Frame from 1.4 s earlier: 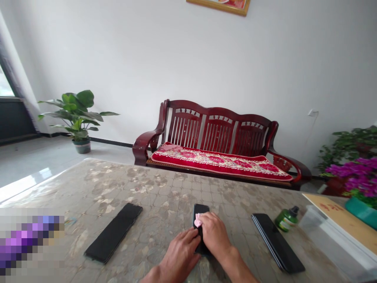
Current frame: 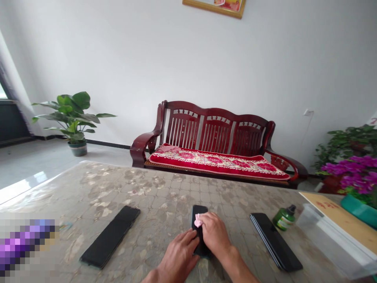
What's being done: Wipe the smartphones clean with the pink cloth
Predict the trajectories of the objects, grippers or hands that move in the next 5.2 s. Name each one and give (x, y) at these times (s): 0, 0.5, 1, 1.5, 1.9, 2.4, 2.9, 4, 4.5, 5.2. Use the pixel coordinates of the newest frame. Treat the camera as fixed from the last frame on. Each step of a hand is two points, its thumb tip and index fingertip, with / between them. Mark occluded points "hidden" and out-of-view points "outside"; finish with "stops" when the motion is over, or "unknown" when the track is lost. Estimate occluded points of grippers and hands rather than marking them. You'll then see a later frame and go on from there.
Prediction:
small pink cloth: (199, 221) (199, 221) (200, 222) (201, 221) (200, 220) (199, 218) (201, 229) (204, 229) (206, 222) (200, 223)
left hand: (194, 255)/(200, 244) (194, 255)/(200, 245) (192, 255)/(200, 244) (193, 254)/(200, 244) (191, 255)/(200, 242) (191, 255)/(200, 242) (193, 258)/(201, 242) (182, 231)/(192, 212) (190, 262)/(191, 231) (198, 264)/(198, 238)
right hand: (205, 221)/(196, 222) (205, 221)/(197, 223) (207, 222)/(198, 223) (208, 222)/(199, 222) (207, 222)/(198, 222) (205, 220)/(197, 222) (207, 231)/(199, 235) (211, 232)/(203, 233) (211, 225)/(204, 221) (206, 224)/(198, 226)

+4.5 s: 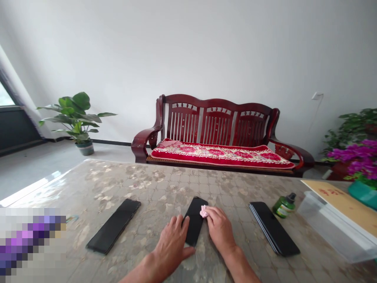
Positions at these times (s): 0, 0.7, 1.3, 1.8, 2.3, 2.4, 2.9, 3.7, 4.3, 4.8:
small pink cloth: (204, 211) (199, 212) (199, 213) (195, 206) (190, 203) (191, 205) (192, 205) (189, 207) (193, 206) (201, 216)
left hand: (188, 248)/(190, 220) (197, 250)/(197, 227) (198, 249)/(198, 226) stops
right hand: (209, 215)/(202, 211) (204, 214)/(196, 216) (203, 214)/(197, 215) (199, 206)/(193, 211) (196, 203)/(190, 204) (197, 207)/(190, 209) (197, 206)/(190, 208) (196, 208)/(189, 210) (199, 206)/(192, 206) (207, 214)/(200, 218)

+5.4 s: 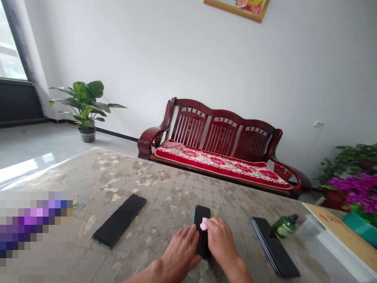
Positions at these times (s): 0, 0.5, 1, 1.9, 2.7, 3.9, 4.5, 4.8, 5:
smartphone with blue back: (202, 230) (202, 230) (202, 231) (202, 231) (203, 230) (201, 224) (201, 224) (200, 221) (200, 218)
small pink cloth: (204, 224) (199, 225) (197, 215) (198, 216) (197, 222) (203, 222) (205, 220) (211, 215) (216, 212)
left hand: (201, 259)/(200, 235) (200, 259)/(201, 234) (201, 260)/(199, 237) (200, 260)/(199, 235) (199, 258)/(200, 237) (189, 243)/(196, 229) (199, 246)/(197, 228) (196, 243)/(196, 223) (191, 233)/(196, 222)
right hand: (210, 224)/(203, 225) (204, 225)/(198, 229) (203, 215)/(196, 218) (205, 217)/(197, 220) (202, 223)/(196, 228) (210, 224)/(202, 225) (211, 225)/(203, 218) (215, 219)/(210, 214) (222, 217)/(218, 212)

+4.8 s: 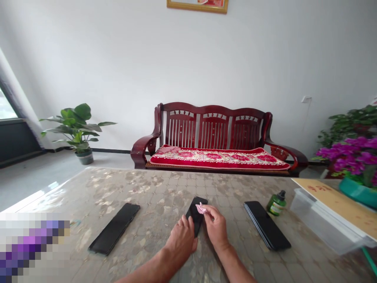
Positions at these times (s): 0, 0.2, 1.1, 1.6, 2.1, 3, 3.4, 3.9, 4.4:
small pink cloth: (201, 208) (205, 204) (183, 222) (193, 212) (204, 206) (184, 215) (206, 205) (211, 204) (214, 202)
left hand: (191, 237)/(190, 218) (184, 229)/(189, 218) (182, 226)/(182, 231) (179, 223)/(183, 224) (179, 221)/(182, 221) (180, 219)/(183, 217) (180, 219)/(182, 218) (180, 219)/(183, 218) (186, 216)/(192, 214)
right hand: (205, 211)/(200, 208) (211, 207)/(207, 204) (187, 223)/(179, 217) (197, 215)/(189, 207) (208, 209)/(201, 202) (189, 218)/(182, 210) (210, 209)/(202, 202) (215, 207)/(208, 200) (215, 205)/(211, 199)

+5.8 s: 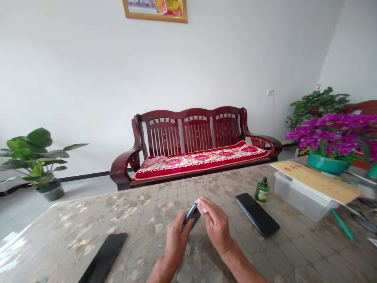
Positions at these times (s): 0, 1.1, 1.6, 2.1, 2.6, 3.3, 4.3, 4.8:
smartphone with blue back: (193, 217) (196, 219) (188, 224) (184, 221) (179, 225) (194, 244) (192, 240) (199, 231)
small pink cloth: (201, 207) (206, 204) (196, 210) (194, 214) (196, 214) (199, 215) (197, 219) (204, 207)
left hand: (192, 218)/(193, 217) (198, 207)/(198, 207) (189, 211)/(190, 212) (179, 213)/(179, 213) (167, 222)/(167, 224) (202, 274)/(204, 264) (193, 260)/(202, 259) (210, 270)/(203, 274)
right hand: (206, 210)/(200, 201) (205, 204)/(202, 199) (197, 215)/(192, 206) (197, 217)/(191, 209) (196, 215)/(193, 217) (199, 215)/(194, 213) (200, 218)/(194, 216) (205, 207)/(202, 206)

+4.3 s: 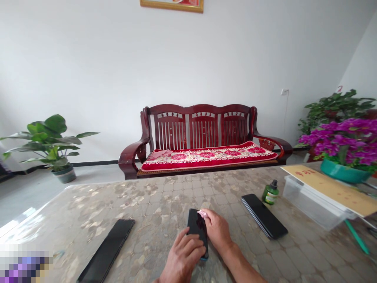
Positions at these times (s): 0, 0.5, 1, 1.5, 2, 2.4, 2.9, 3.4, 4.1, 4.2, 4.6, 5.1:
smartphone with blue back: (198, 233) (204, 226) (210, 232) (209, 239) (210, 245) (204, 243) (201, 239) (194, 236) (192, 235) (192, 235) (197, 235) (197, 231)
small pink cloth: (203, 214) (210, 204) (214, 201) (211, 209) (209, 212) (203, 219) (201, 217) (201, 219) (197, 220) (198, 219) (206, 223) (205, 224)
left hand: (199, 253)/(207, 253) (213, 265)/(206, 267) (223, 274)/(215, 275) (228, 280)/(222, 278) outside/(222, 248) (214, 280)/(216, 245) (207, 271)/(210, 244) (200, 260)/(196, 236) (196, 259)/(189, 238) (196, 260)/(190, 238) (194, 260)/(196, 234) (186, 255)/(194, 227)
right hand: (205, 214)/(199, 211) (212, 204)/(208, 202) (216, 201)/(213, 199) (214, 209)/(209, 207) (213, 212)/(207, 209) (207, 219)/(200, 218) (206, 220)/(198, 216) (205, 223)/(197, 218) (201, 223)/(194, 222) (202, 221)/(195, 220) (211, 225)/(204, 222) (209, 227)/(202, 225)

